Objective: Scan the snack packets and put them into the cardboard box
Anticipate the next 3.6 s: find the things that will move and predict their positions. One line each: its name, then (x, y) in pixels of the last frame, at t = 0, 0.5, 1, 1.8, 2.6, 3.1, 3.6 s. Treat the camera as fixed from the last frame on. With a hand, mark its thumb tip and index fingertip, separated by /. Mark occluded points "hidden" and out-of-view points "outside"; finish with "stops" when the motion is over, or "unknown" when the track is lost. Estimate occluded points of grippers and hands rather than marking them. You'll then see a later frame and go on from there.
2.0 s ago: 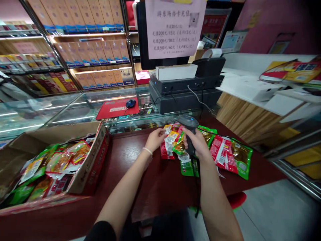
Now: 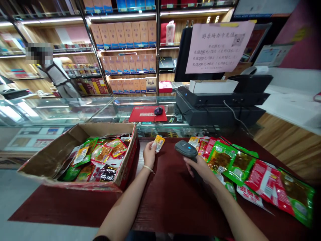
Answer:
black handheld barcode scanner: (188, 153) (190, 153) (169, 156) (238, 171) (261, 174) (199, 147) (196, 150)
small yellow snack packet: (159, 143) (155, 136) (95, 145) hidden hidden hidden hidden
green snack packet with clear window: (221, 158) (221, 158) (221, 158) (221, 158) (218, 154) (166, 141) (165, 135)
left hand: (157, 144)/(155, 143) (146, 143)/(145, 139) (96, 155)/(95, 145) (184, 154)/(186, 150) (212, 163)/(207, 161) (168, 150)/(163, 145) (161, 146)/(157, 144)
right hand: (183, 158)/(188, 164) (185, 156)/(188, 162) (161, 163)/(167, 168) (231, 173)/(232, 175) (254, 173)/(254, 177) (195, 151)/(197, 156) (191, 153)/(195, 158)

